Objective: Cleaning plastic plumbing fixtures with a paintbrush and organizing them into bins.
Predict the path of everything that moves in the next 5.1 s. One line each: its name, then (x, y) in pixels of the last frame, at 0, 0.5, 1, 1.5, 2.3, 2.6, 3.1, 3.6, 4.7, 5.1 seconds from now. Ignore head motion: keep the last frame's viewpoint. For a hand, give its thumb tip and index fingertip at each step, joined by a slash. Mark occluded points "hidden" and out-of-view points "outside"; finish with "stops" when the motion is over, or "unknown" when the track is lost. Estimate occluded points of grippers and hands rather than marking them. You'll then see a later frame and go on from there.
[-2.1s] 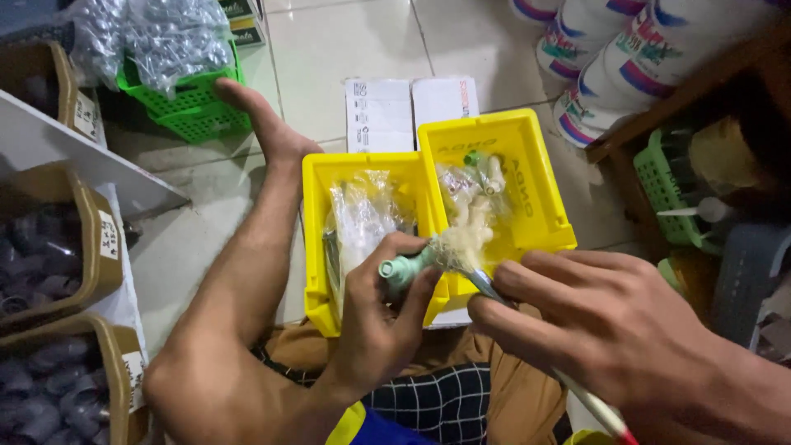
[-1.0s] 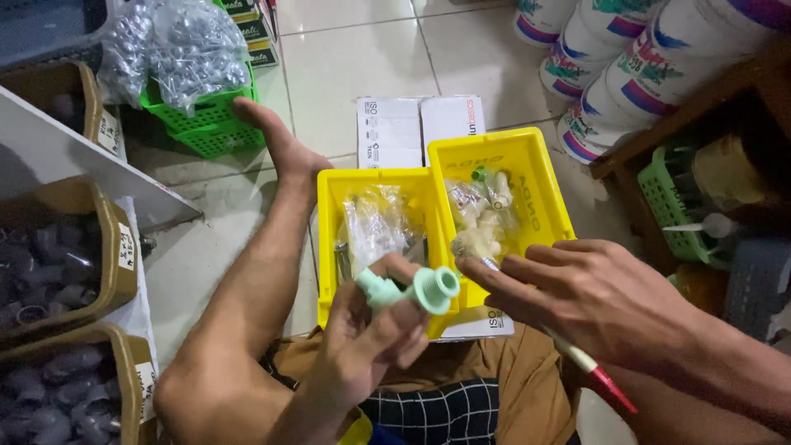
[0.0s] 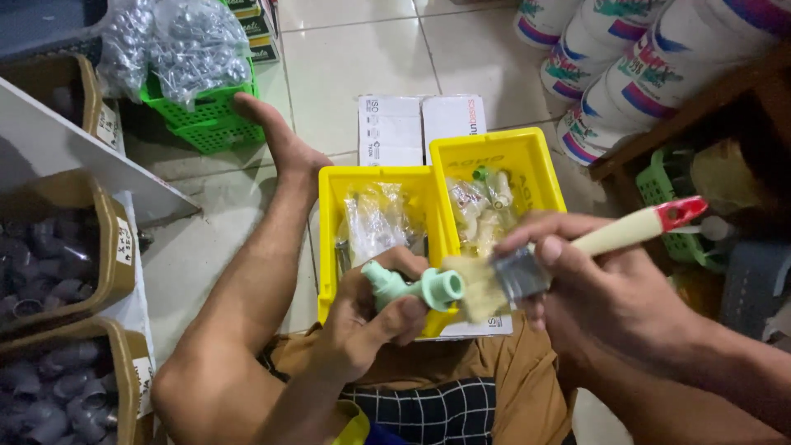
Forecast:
mint green plastic faucet: (410, 289) (408, 258) (414, 245) (406, 243) (435, 266) (471, 325) (467, 316) (424, 244) (419, 234) (417, 232)
paintbrush with red-tipped cream handle: (571, 253) (639, 225) (542, 348) (531, 279) (548, 306) (553, 254) (528, 239) (571, 344) (549, 345) (541, 329)
left hand: (417, 307)/(424, 282) (421, 279)/(430, 245) (418, 278)/(425, 226) (416, 267)/(423, 221) (447, 291)/(441, 245) (459, 341)/(480, 293) (455, 340)/(438, 304) (429, 274)/(415, 238) (412, 263)/(409, 232) (405, 262)/(412, 228)
right hand: (539, 247)/(498, 259) (577, 249)/(586, 197) (500, 317)/(481, 289) (506, 267)/(491, 241) (505, 286)/(484, 255) (514, 289)/(517, 296) (521, 212)/(525, 270) (497, 322)/(488, 290) (499, 319)/(470, 285) (499, 294)/(461, 269)

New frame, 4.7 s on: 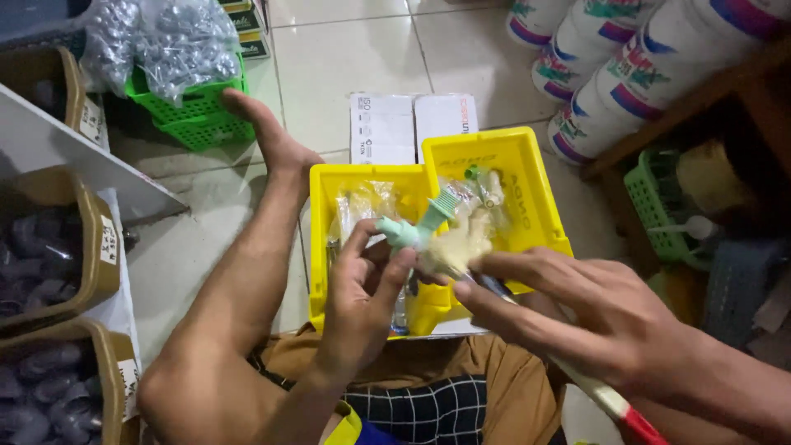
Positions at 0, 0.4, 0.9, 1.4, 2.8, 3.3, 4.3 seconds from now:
mint green plastic faucet: (417, 232) (415, 230) (416, 235) (426, 236) (460, 246) (453, 248) (431, 245)
paintbrush with red-tipped cream handle: (544, 344) (536, 328) (542, 310) (542, 314) (544, 249) (580, 258) (571, 290)
left hand: (410, 261)/(407, 230) (403, 259)/(409, 226) (415, 269)/(418, 233) (430, 276)/(428, 246) (436, 295)/(436, 275) (439, 299)/(443, 282) (421, 275)/(413, 239)
right hand: (494, 318)/(467, 283) (494, 293)/(458, 267) (491, 290)/(462, 266) (488, 277)/(465, 254) (493, 270)/(480, 261) (497, 266)/(487, 242) (492, 283)/(475, 262)

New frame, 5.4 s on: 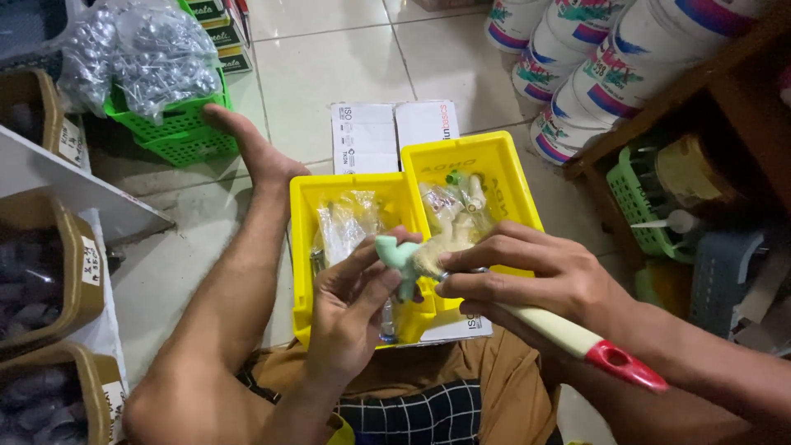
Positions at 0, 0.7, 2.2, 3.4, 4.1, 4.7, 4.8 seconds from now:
mint green plastic faucet: (400, 258) (413, 257) (406, 314) (400, 282) (404, 286) (401, 289) (410, 309)
paintbrush with red-tipped cream handle: (534, 316) (540, 338) (521, 356) (504, 351) (518, 326) (516, 330) (518, 337)
left hand: (393, 281)/(393, 238) (400, 281)/(416, 251) (366, 273)/(437, 286) (364, 264)/(421, 267) (370, 266)/(425, 272) (373, 267)/(424, 268) (382, 272)/(437, 286)
right hand: (463, 309)/(445, 292) (473, 327)/(444, 311) (458, 330)/(431, 315) (468, 331)/(439, 334) (477, 312)/(441, 305) (480, 321)/(436, 313) (477, 321)/(446, 310)

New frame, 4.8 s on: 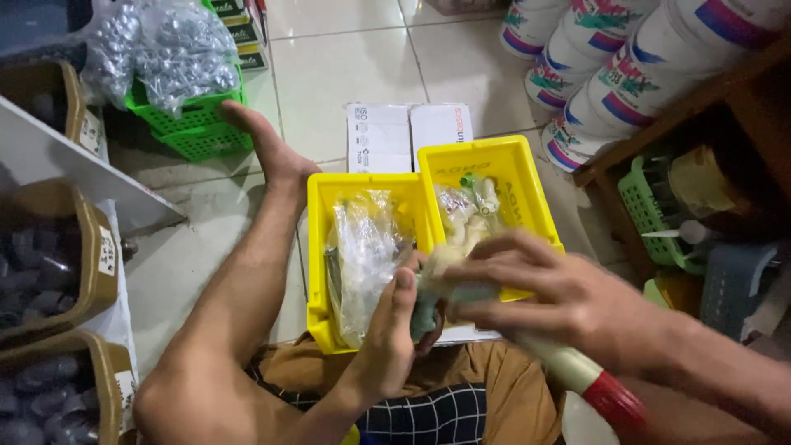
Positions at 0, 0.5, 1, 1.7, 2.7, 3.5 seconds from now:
mint green plastic faucet: (424, 309) (423, 278) (418, 287) stops
paintbrush with red-tipped cream handle: (531, 341) (510, 376) (546, 329) (540, 360) (535, 370) (546, 368)
left hand: (398, 271)/(451, 288) (392, 268)/(442, 276) stops
right hand: (490, 325)/(460, 312) (482, 364)/(449, 359) (495, 334)/(460, 324) (503, 356)/(459, 353) (505, 367)/(453, 363) (508, 368)/(463, 358)

